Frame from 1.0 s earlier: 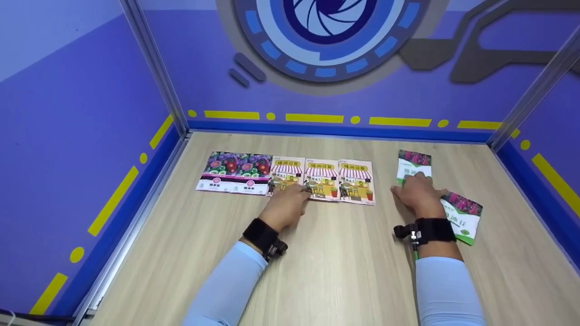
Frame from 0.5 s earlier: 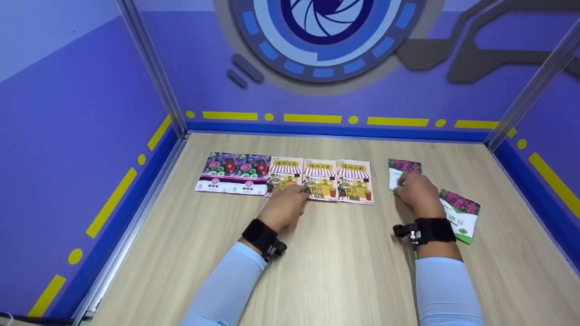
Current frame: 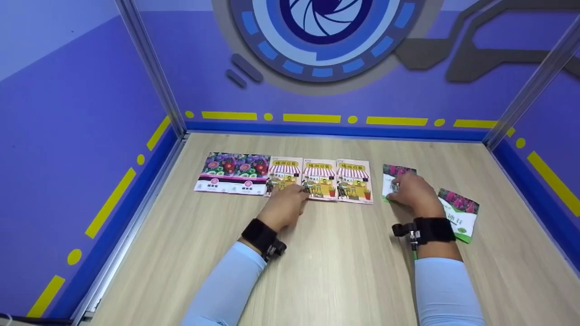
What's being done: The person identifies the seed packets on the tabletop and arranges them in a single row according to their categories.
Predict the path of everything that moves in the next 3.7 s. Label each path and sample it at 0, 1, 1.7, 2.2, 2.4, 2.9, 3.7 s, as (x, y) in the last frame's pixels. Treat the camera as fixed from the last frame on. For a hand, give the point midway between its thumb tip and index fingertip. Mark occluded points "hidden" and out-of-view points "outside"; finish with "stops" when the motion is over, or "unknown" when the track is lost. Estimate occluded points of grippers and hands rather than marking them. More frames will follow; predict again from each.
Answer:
green and white flower seed packet: (400, 184) (394, 186) (394, 187) (394, 187) (394, 187) (387, 184) (387, 184)
green and white flower seed packet: (457, 214) (457, 214) (457, 214) (447, 203) (441, 196) (426, 190) (420, 187)
right hand: (392, 195) (387, 195) (433, 196) (421, 200) (413, 196) (402, 192) (402, 186)

